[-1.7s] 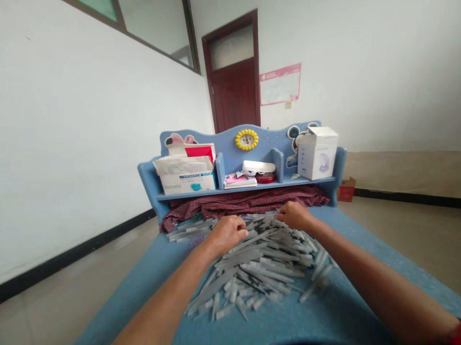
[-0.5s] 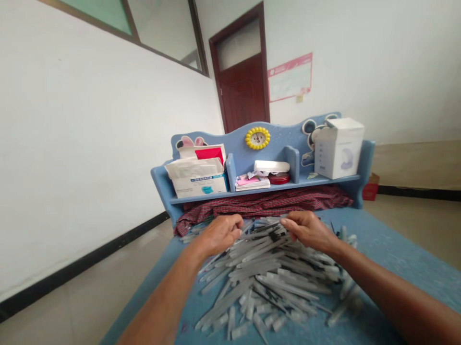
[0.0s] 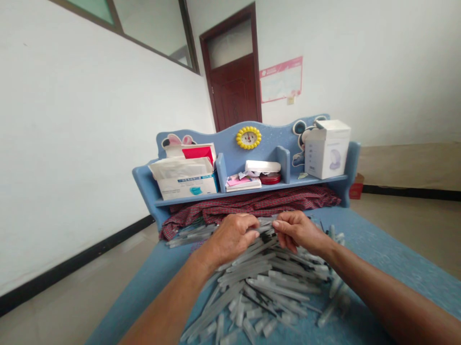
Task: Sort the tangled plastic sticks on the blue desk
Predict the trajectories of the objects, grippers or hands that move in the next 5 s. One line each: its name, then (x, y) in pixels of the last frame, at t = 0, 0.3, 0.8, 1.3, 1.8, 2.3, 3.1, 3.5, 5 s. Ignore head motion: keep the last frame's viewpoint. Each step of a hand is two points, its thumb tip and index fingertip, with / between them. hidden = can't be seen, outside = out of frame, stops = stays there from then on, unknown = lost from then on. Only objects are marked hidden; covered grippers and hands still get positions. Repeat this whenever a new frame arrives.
translucent grey plastic stick: (264, 227) (265, 228) (264, 230) (264, 231) (263, 233) (264, 235) (241, 229) (246, 227) (241, 201)
left hand: (257, 235)/(259, 237) (257, 234)/(258, 245) (257, 237)/(259, 246) (256, 238)/(258, 246) (255, 238)/(254, 251) (254, 240)/(255, 249) (240, 232)/(240, 237) (249, 232)/(249, 233) (242, 201)/(242, 209)
right hand: (272, 224)/(280, 235) (272, 229)/(274, 227) (271, 223)/(277, 233) (270, 232)/(271, 229) (273, 234)/(275, 229) (278, 228)/(279, 222) (291, 220)/(292, 224) (292, 217)/(294, 223) (269, 244)/(276, 258)

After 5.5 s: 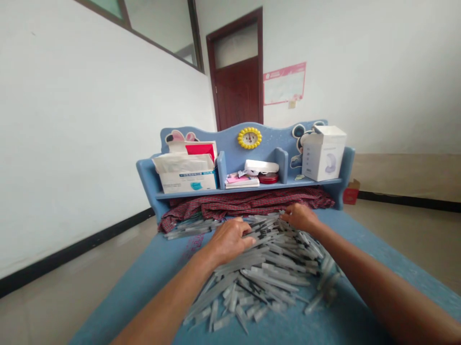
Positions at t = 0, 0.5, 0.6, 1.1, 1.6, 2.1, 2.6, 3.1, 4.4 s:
translucent grey plastic stick: hidden hidden hidden hidden (242, 219) (267, 219) (264, 223) (263, 223) (222, 228)
left hand: (252, 240)/(248, 241) (201, 233)/(203, 236) (197, 235)/(201, 238) (194, 236)/(197, 237) (237, 225)/(238, 224) (260, 226)/(262, 226) (256, 228)/(259, 230) (257, 229)/(259, 230) (219, 231)/(218, 237)
right hand: (281, 216)/(286, 220) (282, 213)/(288, 223) (281, 214)/(287, 225) (280, 219)/(285, 228) (270, 221)/(277, 235) (273, 214)/(278, 227) (270, 221)/(273, 224) (270, 219)/(268, 224) (275, 217)/(280, 223)

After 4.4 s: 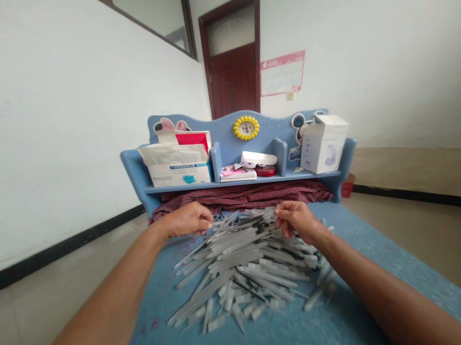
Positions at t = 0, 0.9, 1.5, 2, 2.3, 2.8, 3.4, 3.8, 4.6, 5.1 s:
translucent grey plastic stick: (217, 223) (231, 220) (247, 206) (241, 186) (222, 170) hidden hidden hidden hidden hidden
left hand: (213, 227)/(212, 233) (242, 213)/(242, 215) (245, 199)/(246, 196) (234, 158)/(235, 168) (224, 174)/(223, 180) (247, 230)/(245, 233) (189, 229)/(194, 230) (187, 229)/(190, 231) (192, 237)/(192, 232) (241, 219)/(243, 221)
right hand: (273, 211)/(278, 218) (283, 210)/(289, 218) (254, 233)/(261, 250) (243, 210)/(250, 235) (266, 238)/(278, 254) (279, 214)/(290, 222) (284, 209)/(293, 222) (285, 210)/(292, 222) (282, 213)/(289, 225) (271, 213)/(279, 231)

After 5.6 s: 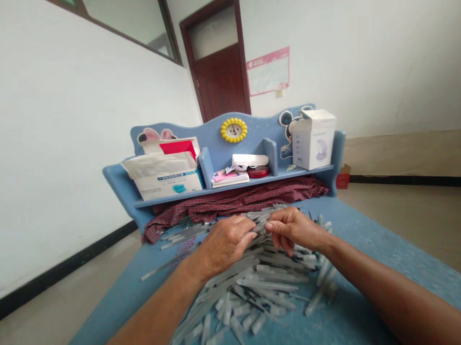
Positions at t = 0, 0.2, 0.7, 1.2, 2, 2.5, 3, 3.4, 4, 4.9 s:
translucent grey plastic stick: (260, 227) (260, 230) (259, 225) (259, 226) (259, 227) (261, 230) (214, 224) (232, 217) (242, 220) (229, 187)
left hand: (255, 234)/(256, 235) (255, 235)/(255, 239) (253, 232)/(255, 235) (253, 233)/(254, 236) (253, 233)/(254, 241) (256, 236)/(255, 246) (213, 229)/(208, 237) (235, 222)/(235, 227) (239, 206)/(241, 205) (232, 192)/(232, 197)
right hand: (265, 226)/(273, 239) (265, 232)/(273, 239) (266, 220)/(269, 234) (265, 225)/(267, 227) (265, 227)/(269, 226) (266, 225)/(269, 218) (276, 216)/(276, 211) (284, 213)/(285, 217) (272, 214)/(282, 227) (268, 206)/(277, 219)

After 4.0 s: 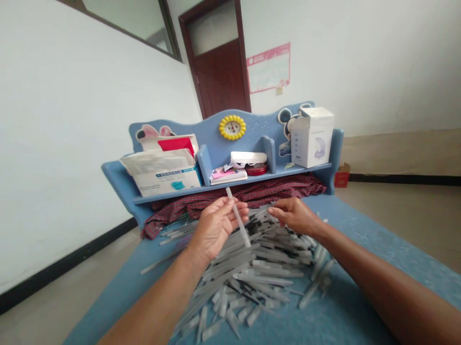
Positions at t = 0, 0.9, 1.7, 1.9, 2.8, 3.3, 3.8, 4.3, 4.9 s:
translucent grey plastic stick: (238, 217) (225, 184) hidden hidden hidden hidden hidden hidden hidden
left hand: (235, 203)/(237, 202) (228, 189)/(228, 194) (188, 244)/(189, 244) (193, 245)/(191, 243) (248, 231)/(250, 231) (247, 233)/(249, 234) (247, 233)/(249, 233) (247, 231)/(249, 233) (246, 230)/(244, 244)
right hand: (268, 211)/(277, 224) (264, 204)/(272, 216) (273, 214)/(279, 219) (274, 215)/(280, 221) (259, 223)/(267, 237) (258, 222)/(264, 236) (257, 223)/(261, 231) (257, 227)/(258, 224) (261, 225)/(263, 221)

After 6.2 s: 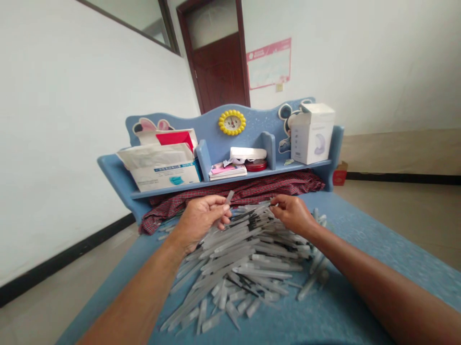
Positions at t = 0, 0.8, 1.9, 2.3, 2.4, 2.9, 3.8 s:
translucent grey plastic stick: (223, 207) (228, 215) (191, 153) hidden hidden hidden hidden
translucent grey plastic stick: hidden hidden hidden hidden hidden (191, 226) (210, 215)
left hand: (232, 208)/(232, 207) (227, 200)/(228, 199) (205, 155)/(207, 161) (238, 226)/(234, 231) (230, 220)/(228, 224) (183, 233)/(187, 234) (203, 222)/(206, 225)
right hand: (272, 209)/(271, 210) (272, 208)/(280, 218) (260, 218)/(271, 236) (267, 216)/(274, 219) (265, 215)/(272, 219) (271, 209)/(280, 220) (268, 209)/(277, 223)

